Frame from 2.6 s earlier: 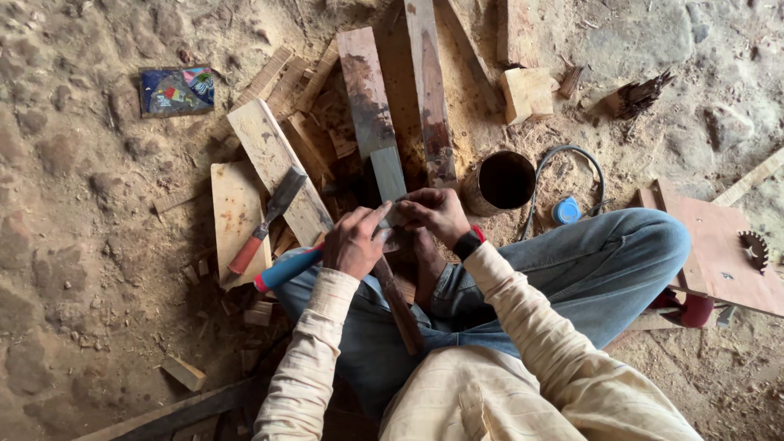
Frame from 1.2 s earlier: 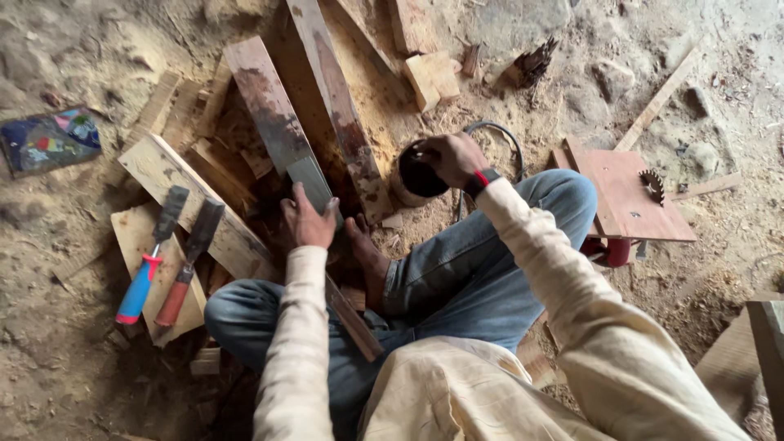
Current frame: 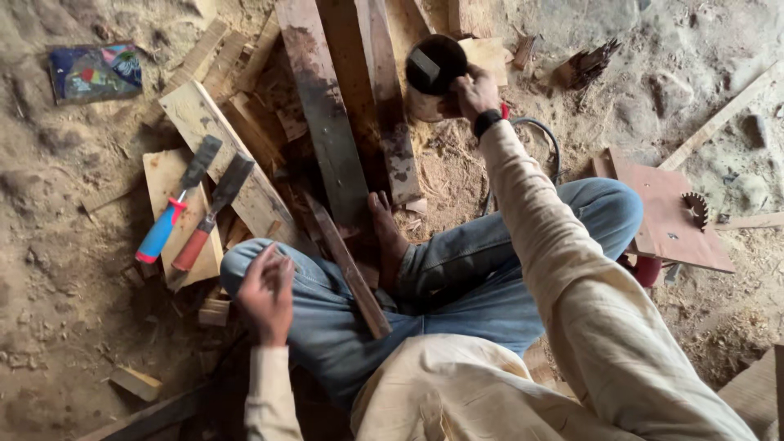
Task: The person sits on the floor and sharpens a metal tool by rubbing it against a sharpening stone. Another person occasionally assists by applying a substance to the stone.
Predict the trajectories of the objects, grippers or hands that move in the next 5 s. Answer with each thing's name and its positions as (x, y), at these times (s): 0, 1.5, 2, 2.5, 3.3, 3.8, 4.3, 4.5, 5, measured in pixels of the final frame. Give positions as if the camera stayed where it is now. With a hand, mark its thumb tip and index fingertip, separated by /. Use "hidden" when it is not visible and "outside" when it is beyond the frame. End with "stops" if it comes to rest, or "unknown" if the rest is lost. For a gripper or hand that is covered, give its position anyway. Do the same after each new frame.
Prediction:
small jar with blue lid: (515, 171) (515, 171) (516, 163) (516, 156) (374, 97) (284, 60) stops
blue pen: hidden hidden hidden hidden hidden hidden outside outside (178, 417)
left hand: (293, 257)/(278, 239) (333, 256)/(314, 236) (331, 258)/(314, 238) (307, 270)/(288, 253) (300, 279)/(281, 262) (285, 284)/(261, 270) (264, 334)/(249, 335) (239, 369)/(234, 355) (216, 414)/(198, 419)
right hand: (465, 79)/(458, 63) (373, 221)/(372, 195) (413, 204)/(415, 174) (497, 168)/(512, 136) (310, 33)/(321, 24) (389, 123)/(369, 82) (475, 203)/(461, 167) (478, 202)/(467, 168) (521, 198)/(519, 167)

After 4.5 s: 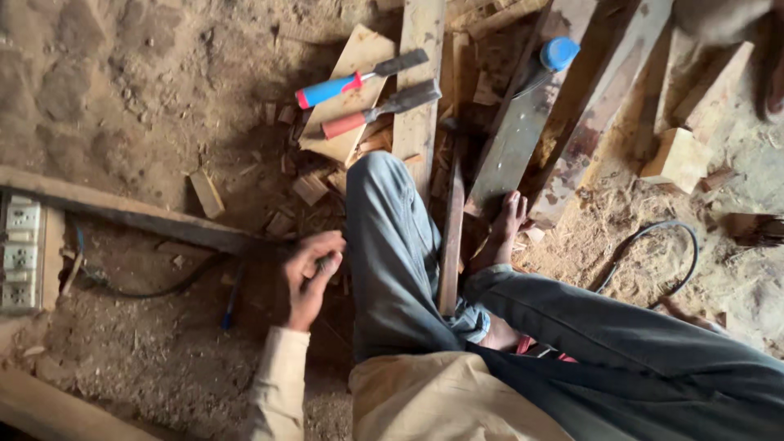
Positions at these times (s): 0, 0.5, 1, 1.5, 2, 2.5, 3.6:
blue pen: (232, 300) (269, 259) (312, 213) (487, 135) (558, 153) (551, 160) outside
left hand: (322, 259)/(322, 245) (242, 276)/(225, 267) (311, 214)/(305, 201) (463, 122)/(469, 120) (479, 161)/(526, 131) (485, 158)/(530, 134) (353, 87)/(331, 81)
right hand: (632, 295)/(635, 260) (681, 324)/(684, 296) outside/(764, 222) (564, 200)/(545, 190) (584, 171)/(560, 158) (575, 179)/(555, 167) outside

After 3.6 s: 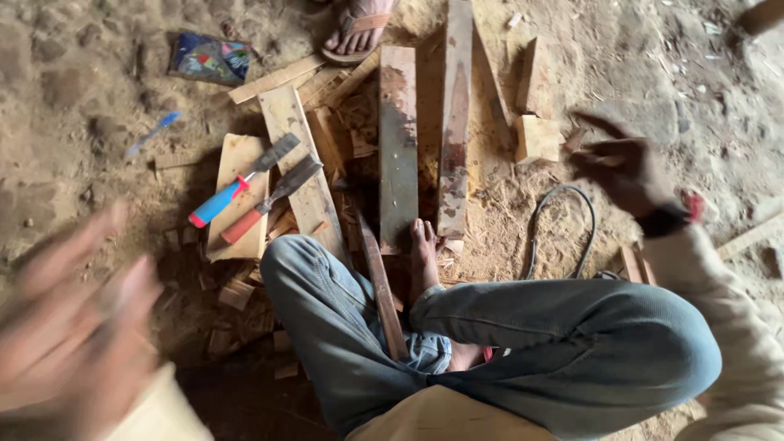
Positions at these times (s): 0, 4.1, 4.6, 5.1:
right hand: (573, 161)/(570, 143) (397, 225)/(398, 220) (396, 244)/(397, 237) (409, 238)/(410, 229)

